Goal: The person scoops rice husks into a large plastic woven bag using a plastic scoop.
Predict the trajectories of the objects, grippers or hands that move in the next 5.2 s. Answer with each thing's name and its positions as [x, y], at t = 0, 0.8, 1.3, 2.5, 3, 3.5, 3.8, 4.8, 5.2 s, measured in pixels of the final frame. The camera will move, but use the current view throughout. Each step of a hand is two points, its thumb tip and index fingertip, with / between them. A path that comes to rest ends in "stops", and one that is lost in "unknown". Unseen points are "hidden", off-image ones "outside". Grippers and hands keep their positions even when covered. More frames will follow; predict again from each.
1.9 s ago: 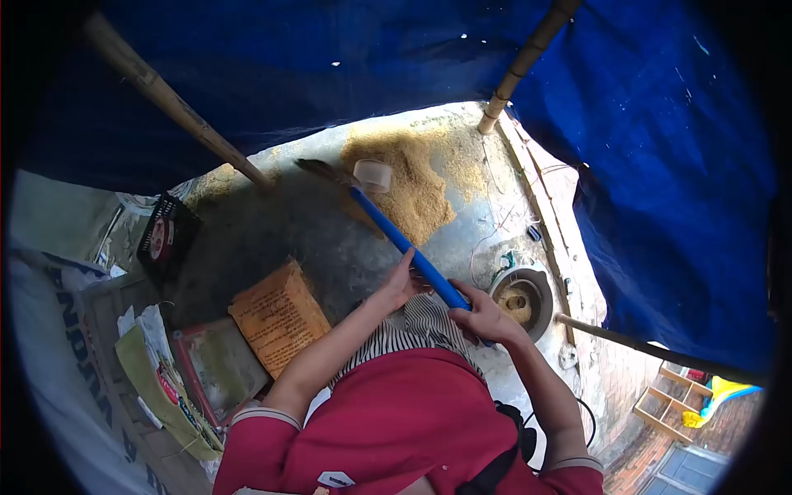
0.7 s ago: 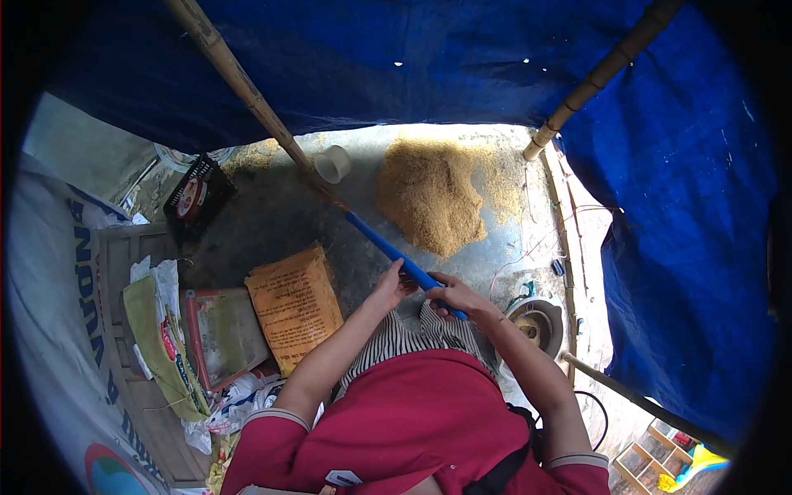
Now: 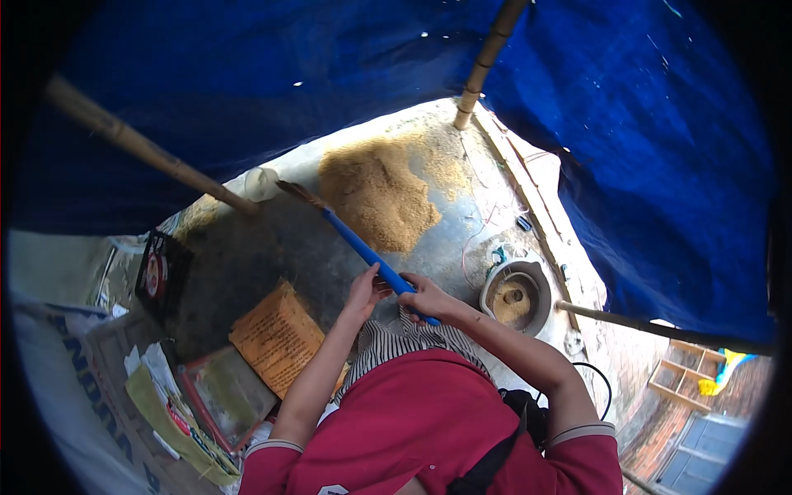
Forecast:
straw broom with blue handle: [353, 240] [442, 208] [470, 218] [406, 261] [488, 233] [468, 195] [491, 172] [467, 180] [444, 177]
left hand: [375, 264]/[383, 267] [423, 256]/[425, 256] [423, 261]/[426, 262] [417, 303]/[416, 308] [461, 286]/[462, 292] [478, 240]/[475, 249] [491, 226]/[486, 227] [470, 228]/[469, 233] [485, 201]/[488, 212]
right hand: [402, 299]/[395, 279] [440, 260]/[442, 261] [499, 284]/[495, 276] [400, 320]/[401, 319] [476, 289]/[477, 285] [489, 255]/[483, 251] [507, 231]/[504, 224] [489, 226]/[488, 224] [499, 231]/[492, 223]

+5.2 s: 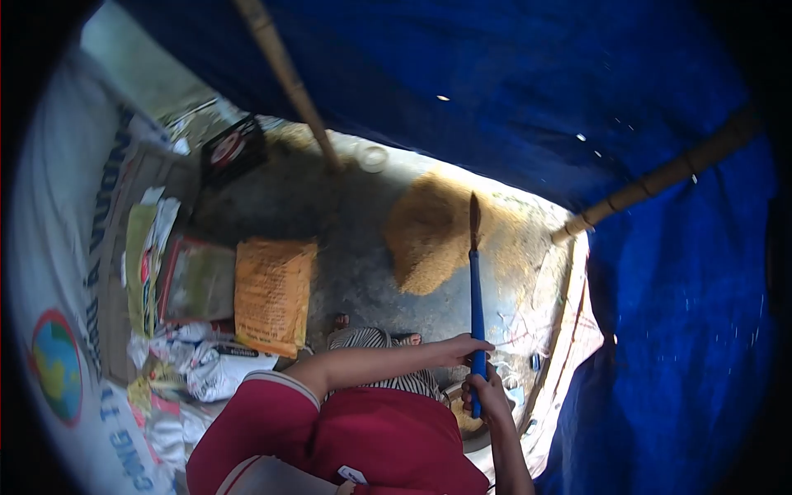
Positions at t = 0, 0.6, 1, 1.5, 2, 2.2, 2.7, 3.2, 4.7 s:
straw broom with blue handle: [475, 291] [282, 223] [289, 220] [264, 207] [307, 208] [279, 211] [302, 221] [289, 211] [279, 223]
left hand: [491, 340]/[487, 348] [307, 247]/[305, 250] [304, 248]/[305, 251] [262, 240]/[261, 243] [312, 236]/[310, 237] [259, 230]/[258, 231] [313, 243]/[311, 246] [271, 239]/[271, 242] [278, 247]/[278, 252]
right hand: [469, 378]/[474, 364] [308, 274]/[313, 270] [327, 261]/[327, 260] [320, 259]/[323, 260] [348, 242]/[349, 241] [350, 246]/[352, 249] [359, 240]/[361, 238] [375, 276]/[375, 274] [344, 281]/[346, 279]

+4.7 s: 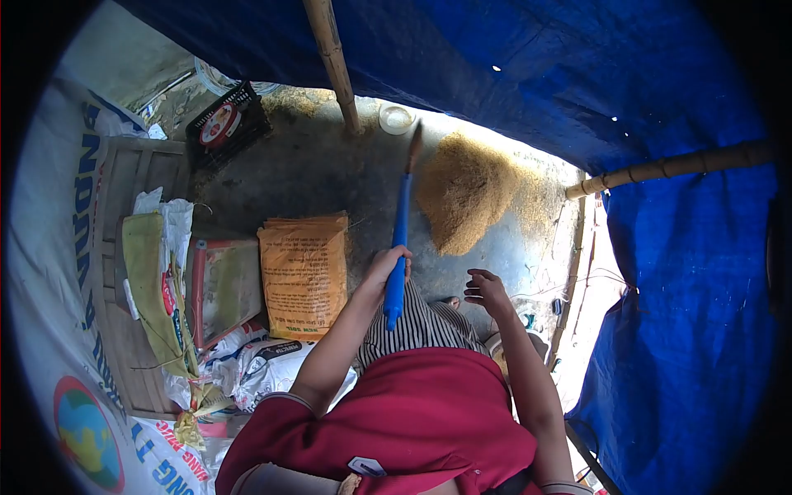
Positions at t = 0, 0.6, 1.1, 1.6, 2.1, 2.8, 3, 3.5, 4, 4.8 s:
straw broom with blue handle: [401, 223] [459, 258] [438, 345] [417, 377] [403, 378] [413, 367] [418, 359] [465, 345] [470, 317] [446, 281]
left hand: [407, 253]/[407, 258] [471, 280]/[469, 282] [465, 351]/[455, 351] [422, 387]/[422, 382] [407, 408]/[406, 400] [413, 405]/[412, 397] [418, 391]/[416, 382] [427, 369]/[426, 361] [417, 342]/[418, 335] [432, 311]/[434, 310]
right hand: [476, 275]/[469, 271] [501, 316]/[490, 314] [472, 388]/[469, 392] [467, 374]/[459, 380] [444, 399]/[442, 400] [446, 391]/[449, 396] [454, 365]/[458, 372] [480, 384]/[481, 380] [492, 354]/[493, 354] [466, 326]/[466, 327]

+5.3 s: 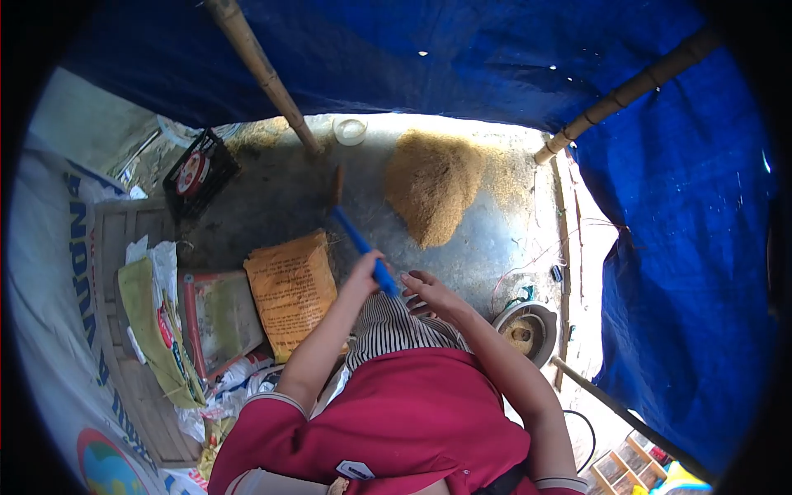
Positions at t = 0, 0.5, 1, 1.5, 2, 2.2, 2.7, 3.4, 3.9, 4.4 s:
straw broom with blue handle: [354, 234] [382, 222] [388, 200] [422, 151] [422, 77] [426, 82] [417, 77] [433, 81] [476, 105] [469, 100]
left hand: [383, 254]/[381, 258] [379, 260]/[373, 261] [394, 227]/[392, 230] [419, 188]/[417, 192] [422, 94]/[419, 97] [421, 104]/[417, 106] [387, 89]/[383, 91] [395, 86]/[392, 87] [465, 121]/[459, 122] [418, 98]/[413, 97]
right hand: [404, 278]/[408, 276] [452, 247]/[446, 245] [483, 232]/[474, 230] [519, 212]/[509, 212] [515, 194]/[507, 191] [508, 180]/[499, 180] [499, 180]/[492, 180] [493, 194]/[487, 196] [502, 196]/[498, 198] [495, 197]/[490, 200]

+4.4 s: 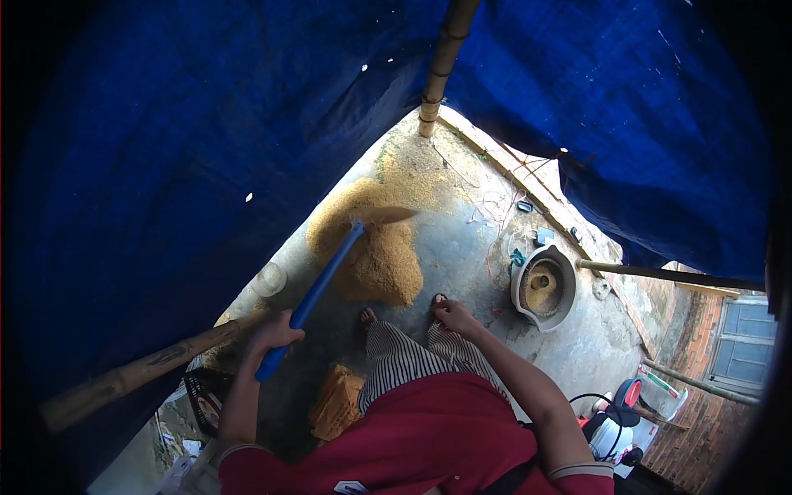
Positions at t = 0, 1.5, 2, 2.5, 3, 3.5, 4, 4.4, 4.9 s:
straw broom with blue handle: [334, 264] [341, 264] [374, 289] [461, 322] [460, 327] [522, 310] [470, 305] [470, 256] [441, 286]
left hand: [304, 335]/[296, 324] [342, 311]/[329, 305] [357, 352]/[354, 347] [440, 329]/[446, 335] [438, 371]/[444, 371] [507, 332]/[511, 333] [456, 335]/[462, 337] [459, 274]/[465, 276] [425, 331]/[436, 331]
right hand: [437, 310]/[434, 308] [451, 325]/[449, 322] [381, 349]/[378, 351] [471, 349]/[460, 350] [516, 367]/[507, 367] [534, 381]/[525, 379] [533, 363]/[523, 362] [534, 353]/[525, 352] [514, 351]/[504, 350]

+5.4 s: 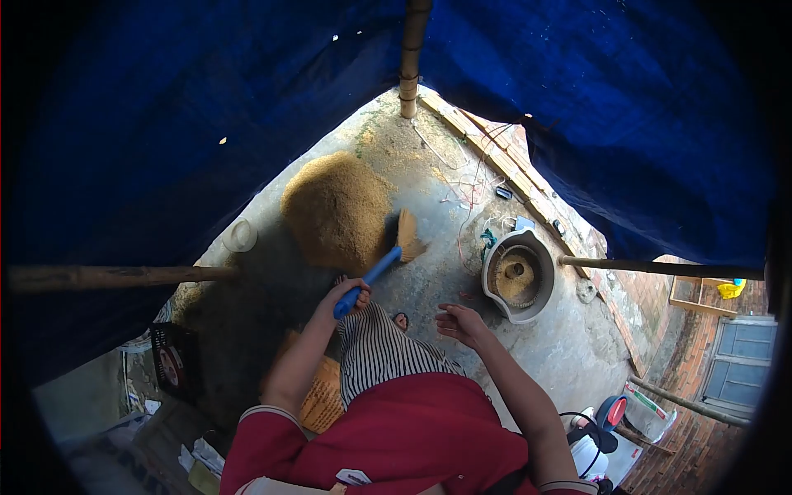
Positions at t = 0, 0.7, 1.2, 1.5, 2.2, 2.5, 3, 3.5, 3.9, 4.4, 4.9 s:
straw broom with blue handle: [382, 265] [376, 301] [304, 277] [279, 265] [341, 280] [303, 278] [270, 285] [281, 287] [257, 270] [360, 283] [384, 245]
left hand: [366, 286]/[367, 290] [342, 327]/[343, 333] [280, 286]/[283, 294] [248, 286]/[252, 293] [312, 301]/[315, 308] [268, 293]/[274, 303] [215, 322]/[226, 329] [244, 293]/[246, 299] [200, 305]/[209, 311] [325, 315]/[325, 322] [354, 264]/[358, 271]
right hand: [449, 308]/[440, 308] [415, 324]/[406, 325] [389, 338]/[382, 336] [373, 333]/[369, 330] [383, 334]/[377, 331] [388, 335]/[382, 331] [378, 333]/[372, 331] [371, 332]/[368, 328] [360, 326]/[358, 323] [316, 313]/[313, 320] [412, 294]/[405, 294]

